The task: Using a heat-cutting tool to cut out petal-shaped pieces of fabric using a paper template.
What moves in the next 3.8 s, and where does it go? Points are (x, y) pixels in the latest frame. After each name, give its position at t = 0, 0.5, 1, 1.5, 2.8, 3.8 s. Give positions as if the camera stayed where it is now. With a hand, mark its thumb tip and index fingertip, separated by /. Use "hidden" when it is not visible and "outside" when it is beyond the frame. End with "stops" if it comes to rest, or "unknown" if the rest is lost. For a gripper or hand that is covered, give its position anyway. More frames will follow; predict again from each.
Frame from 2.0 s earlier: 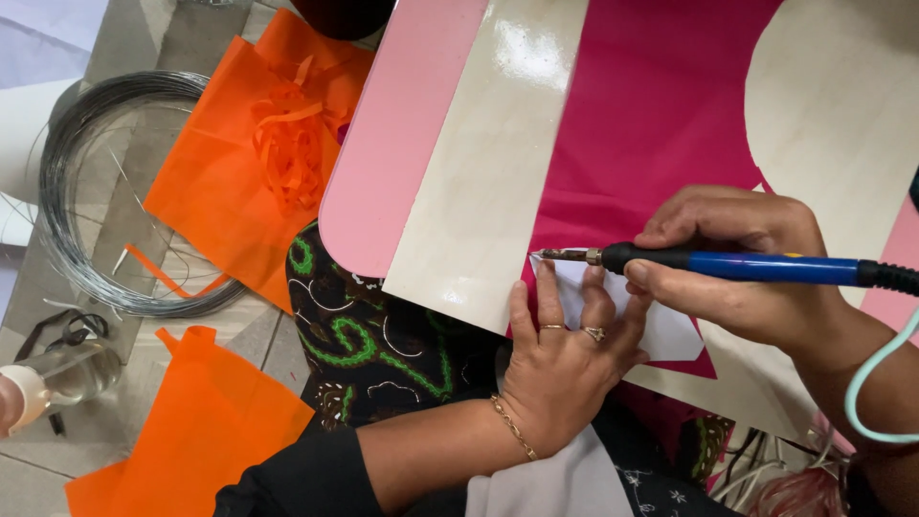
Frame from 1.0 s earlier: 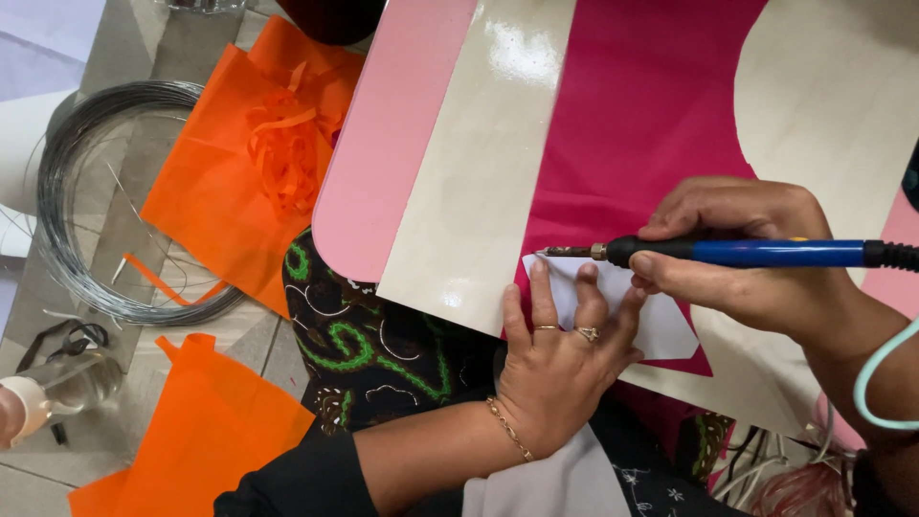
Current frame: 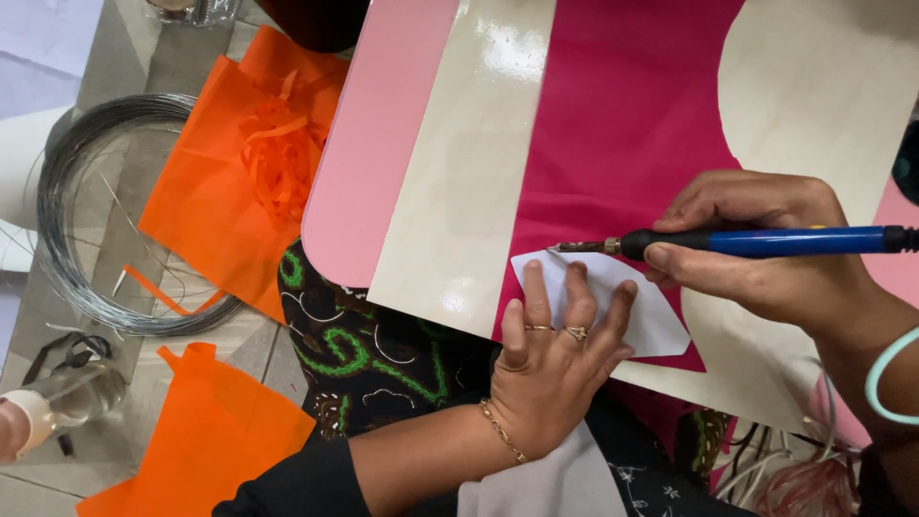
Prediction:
blue and black heat-cutting iron: (721, 244) (728, 245) (748, 247) (768, 252) (768, 262) (797, 271)
right hand: (649, 253)/(668, 245) (656, 257)/(674, 241) (676, 257)/(694, 248) (690, 258)/(709, 263) (689, 269)/(710, 257) (720, 277)/(743, 272)

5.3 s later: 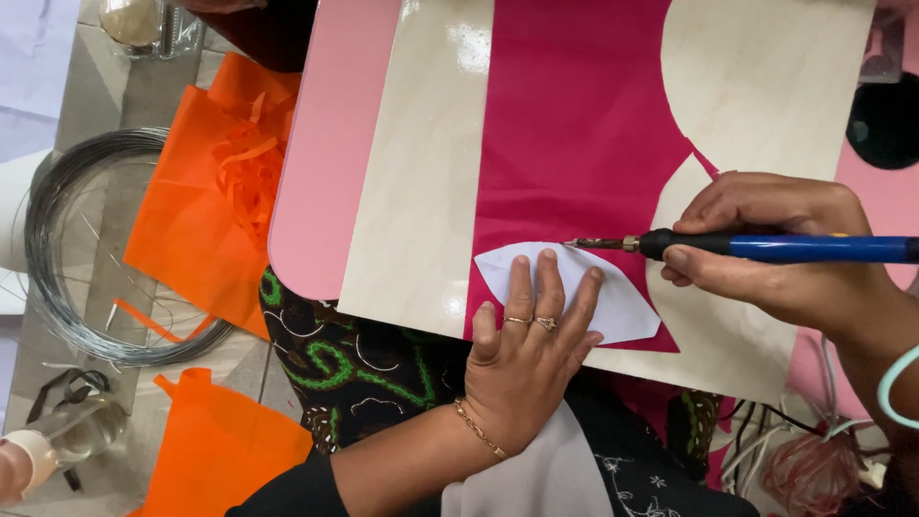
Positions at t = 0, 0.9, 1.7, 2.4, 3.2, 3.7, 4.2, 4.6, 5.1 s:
blue and black heat-cutting iron: (740, 247) (780, 276) (781, 308) (779, 305) (780, 305) (780, 308) (783, 311) (790, 321) (792, 330)
left hand: (599, 329)/(594, 271) (604, 332)/(599, 272) (615, 322)/(604, 276) (615, 325)/(605, 275) (611, 326)/(605, 273) (602, 317)/(611, 280) (590, 310)/(619, 281) stops
right hand: (665, 260)/(681, 251) (702, 283)/(721, 279) (707, 303)/(729, 294) (708, 306)/(728, 290) (708, 307)/(729, 291) (706, 305)/(732, 289) (709, 310)/(734, 293) (720, 322)/(745, 298) (725, 330)/(752, 304)

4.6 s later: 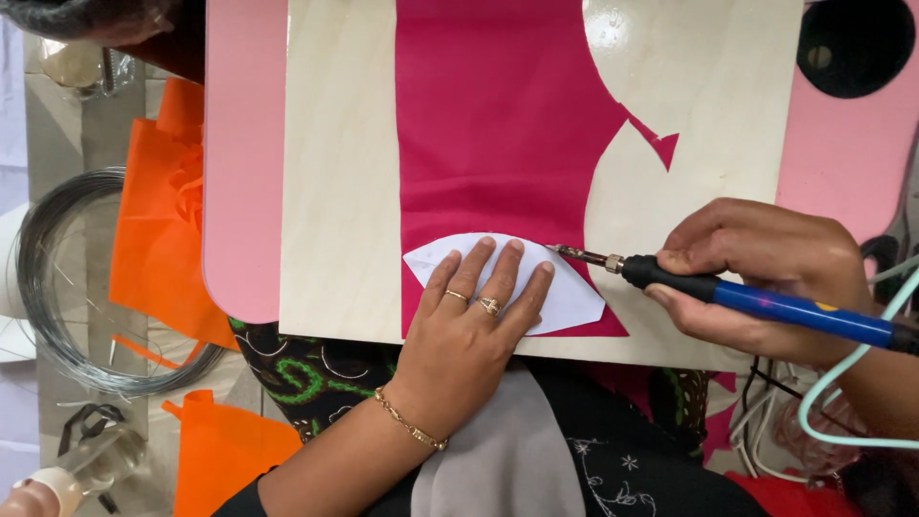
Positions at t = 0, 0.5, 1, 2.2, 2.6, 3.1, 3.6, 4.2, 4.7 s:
blue and black heat-cutting iron: (719, 293) (726, 302) (727, 324) (735, 358) (731, 363) (721, 362) (733, 371) (743, 386) (750, 397)
left hand: (516, 300)/(546, 267) (516, 300)/(547, 267) (509, 302)/(554, 269) (510, 299)/(555, 270) (508, 300)/(558, 269) (508, 302)/(558, 271) (510, 301)/(558, 271) (554, 320)/(559, 270) (533, 310)/(573, 290)
right hand: (649, 301)/(672, 273) (658, 308)/(683, 277) (667, 320)/(678, 294) (672, 339)/(695, 324) (679, 330)/(686, 330) (656, 342)/(684, 323) (667, 355)/(691, 332) (683, 375)/(703, 349) (687, 383)/(712, 359)

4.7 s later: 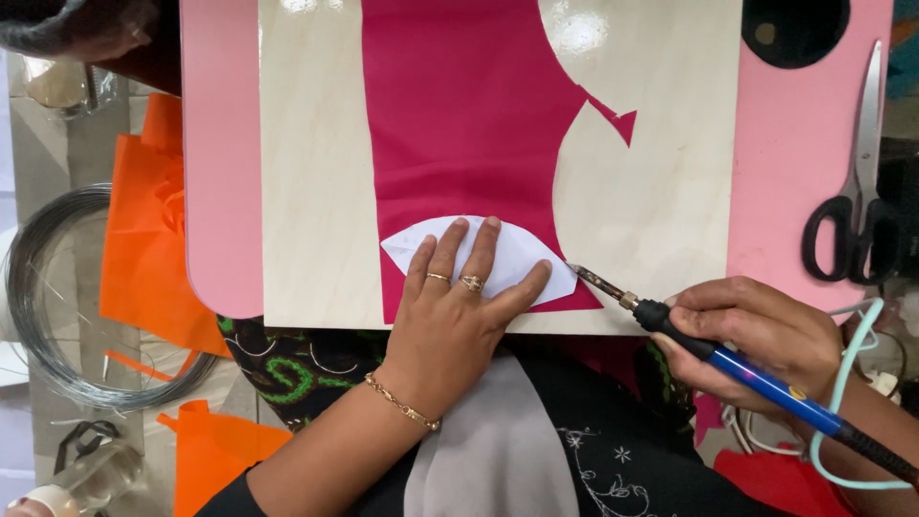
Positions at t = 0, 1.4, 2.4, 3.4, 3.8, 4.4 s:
blue and black heat-cutting iron: (714, 355) (730, 374) (550, 136) (563, 114) (650, 206) (673, 264)
large magenta fabric sheet: (465, 103) (465, 103) (465, 103) (441, 66) (453, 72) (453, 72)
left hand: (507, 289)/(543, 266) (508, 291)/(542, 269) (509, 294)/(536, 270) (522, 298)/(536, 272) (490, 286)/(537, 271) (485, 269)/(539, 255)
right hand: (655, 347)/(676, 321) (671, 365)/(693, 343) (480, 185)/(516, 117) (501, 146)/(519, 102) (595, 219)/(609, 196) (626, 284)/(631, 253)

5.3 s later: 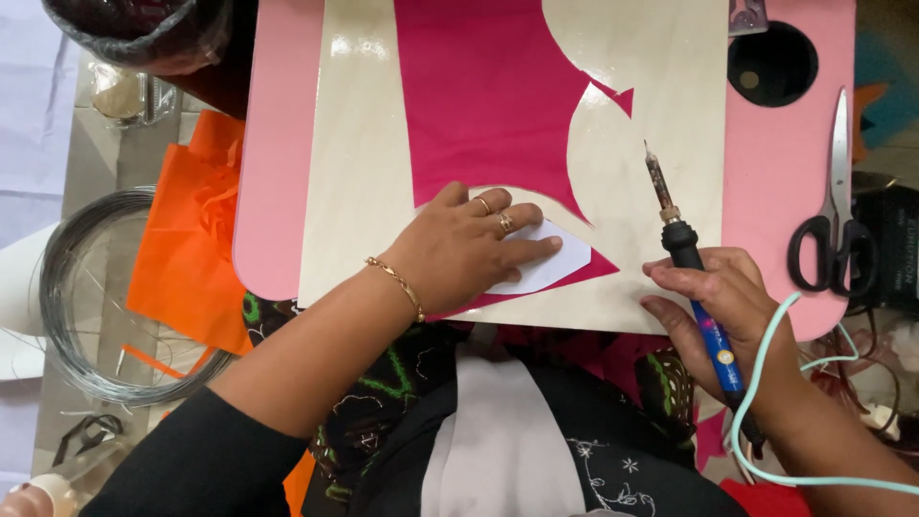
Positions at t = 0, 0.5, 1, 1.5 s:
blue and black heat-cutting iron: (694, 287) (698, 299) (716, 320) (691, 297)
white paper petal template: (505, 257) (534, 283) (515, 291) (508, 290)
small magenta fabric piece: (511, 271) (545, 293) (527, 303) (519, 301)
left hand: (519, 268)/(552, 245) (542, 293)/(544, 233) (526, 319)/(535, 251) (533, 304)/(541, 240)
right hand: (645, 309)/(654, 280) (674, 321)/(679, 263) (655, 304)/(676, 281) (634, 287)/(655, 270)

